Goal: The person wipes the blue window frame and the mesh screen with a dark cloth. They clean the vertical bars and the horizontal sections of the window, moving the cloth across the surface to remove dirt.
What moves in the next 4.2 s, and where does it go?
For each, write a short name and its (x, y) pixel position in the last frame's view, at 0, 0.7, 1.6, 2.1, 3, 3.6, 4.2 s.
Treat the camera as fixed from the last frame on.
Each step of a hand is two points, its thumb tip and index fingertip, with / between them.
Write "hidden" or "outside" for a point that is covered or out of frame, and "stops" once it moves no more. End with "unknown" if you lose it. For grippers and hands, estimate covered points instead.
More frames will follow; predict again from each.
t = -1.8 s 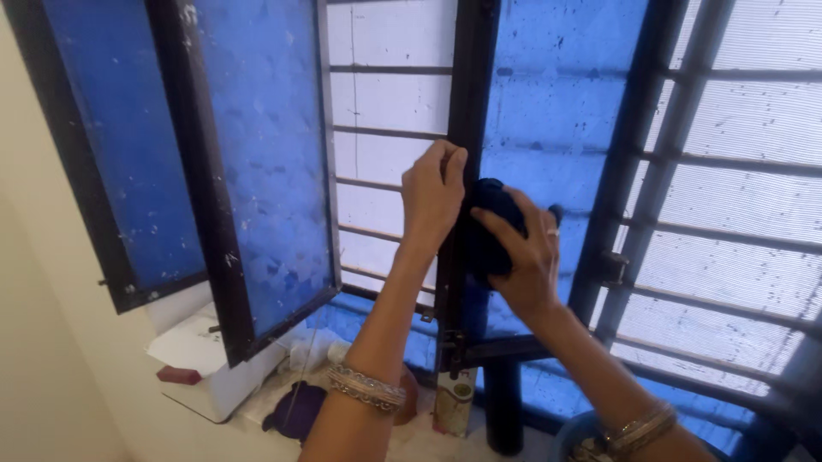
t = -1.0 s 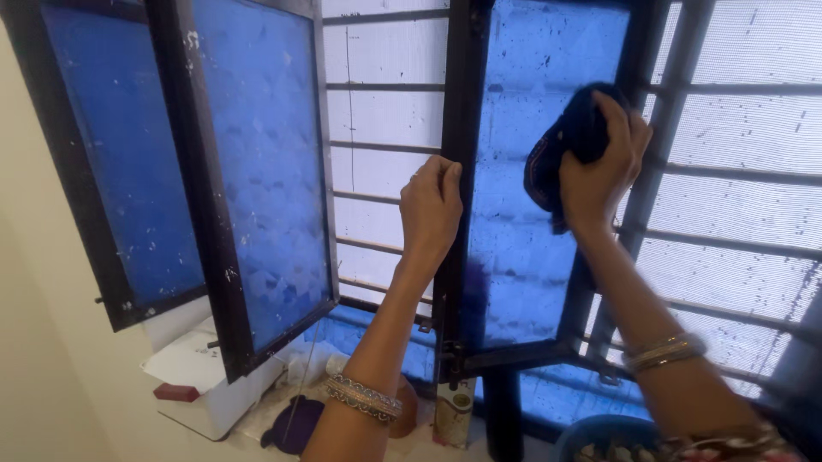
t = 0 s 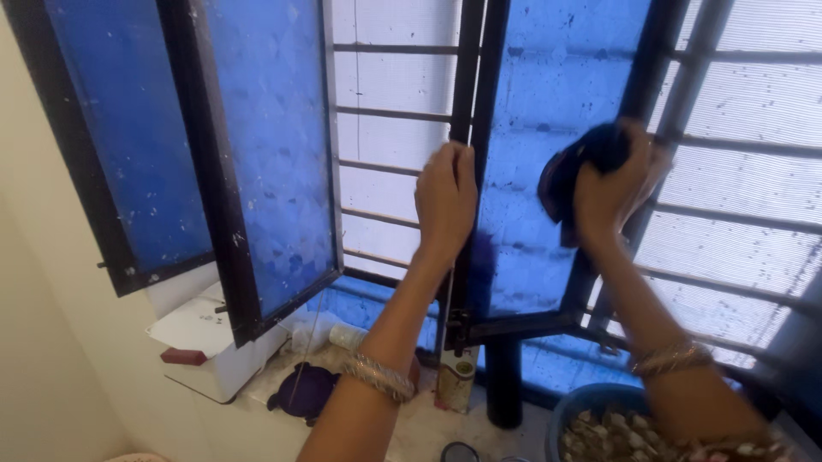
dark navy cloth: (578, 173) (548, 195) (494, 308) (504, 308) (585, 202) (576, 245) (555, 299)
left hand: (467, 148)/(467, 158) (465, 209)/(464, 221) (471, 210)/(468, 222) (480, 213)/(476, 223) stops
right hand: (596, 170)/(622, 125) (550, 201)/(575, 158) (504, 331)/(478, 300) (506, 323)/(489, 292) (583, 216)/(597, 184) (580, 244)/(603, 218) (557, 292)/(586, 273)

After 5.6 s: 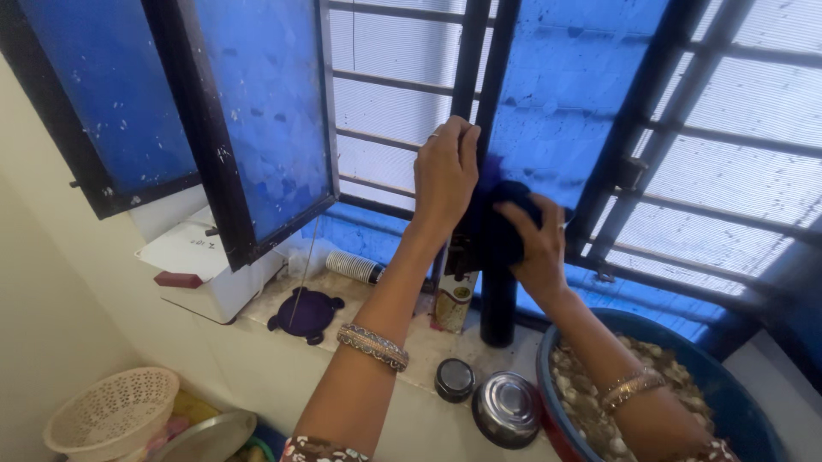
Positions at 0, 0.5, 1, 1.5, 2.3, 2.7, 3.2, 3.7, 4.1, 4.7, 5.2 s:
dark navy cloth: (498, 225) (572, 234) (540, 277) (478, 298) (504, 278) (489, 284) (480, 279) (481, 282) (464, 288) (453, 314) (447, 323)
left hand: (475, 126)/(469, 137) (522, 249)/(518, 186) (478, 239)/(490, 217) (448, 216)/(428, 225) (471, 227)/(456, 223) (475, 232)/(458, 232) (471, 242)/(450, 238) (467, 239)/(448, 238) (466, 243)/(445, 233) (442, 291)/(428, 270) (444, 299)/(430, 280)
right hand: (499, 238)/(500, 202) (584, 199)/(587, 190) (558, 330)/(551, 271) (571, 299)/(571, 264) (556, 271)/(572, 237) (519, 279)/(534, 243) (525, 282)/(547, 240) (520, 289)/(539, 255) (484, 307)/(505, 255) (514, 296)/(512, 271) (476, 299)/(482, 263)

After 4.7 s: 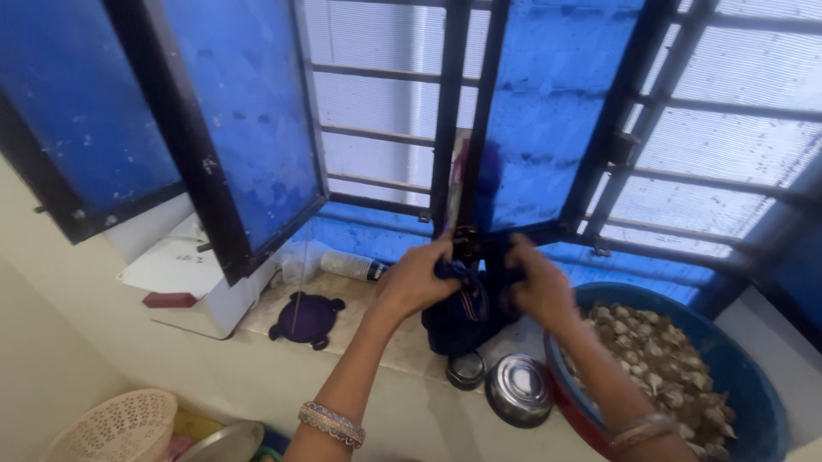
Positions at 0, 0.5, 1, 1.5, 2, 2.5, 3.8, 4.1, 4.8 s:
dark navy cloth: (466, 305) (462, 315) (454, 315) (464, 311) (504, 317) (516, 299) (432, 290) (430, 283) (439, 288)
left hand: (455, 284)/(439, 265) (457, 292)/(441, 274) (451, 293)/(439, 276) (458, 291)/(447, 273) (512, 304)/(501, 284) (506, 295)/(496, 275) (407, 253)/(416, 226) (404, 245)/(416, 220) (429, 239)/(420, 216)
right hand: (522, 281)/(519, 257) (487, 288)/(489, 252) (485, 275)/(486, 245) (514, 288)/(500, 238) (538, 267)/(536, 231) (561, 276)/(561, 228) (469, 232)/(482, 209) (465, 211)/(466, 202) (469, 218)/(462, 212)

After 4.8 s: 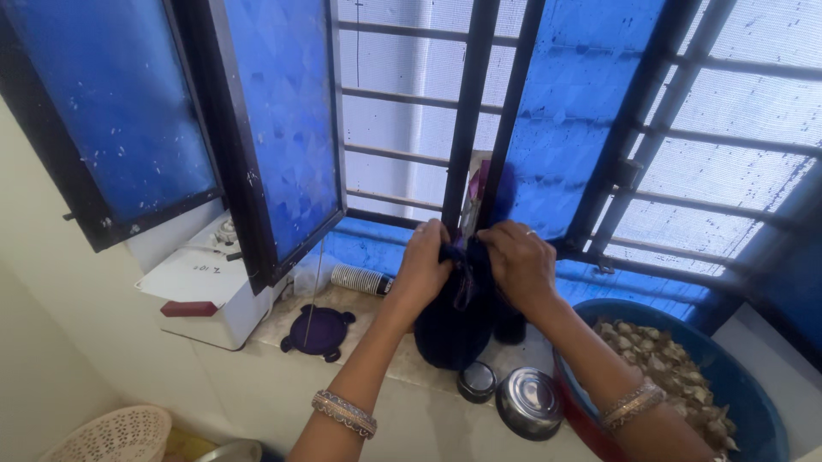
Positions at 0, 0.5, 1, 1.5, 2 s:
dark navy cloth: (460, 305) (467, 296) (475, 262) (486, 249) (453, 284)
left hand: (450, 259)/(442, 237) (453, 259)/(439, 240) (450, 220)/(441, 208) (465, 186)/(455, 175) (425, 238)/(410, 220)
right hand: (490, 239)/(484, 234) (505, 217)/(497, 213) (511, 174)/(509, 173) (510, 153)/(509, 148) (496, 260)/(499, 256)

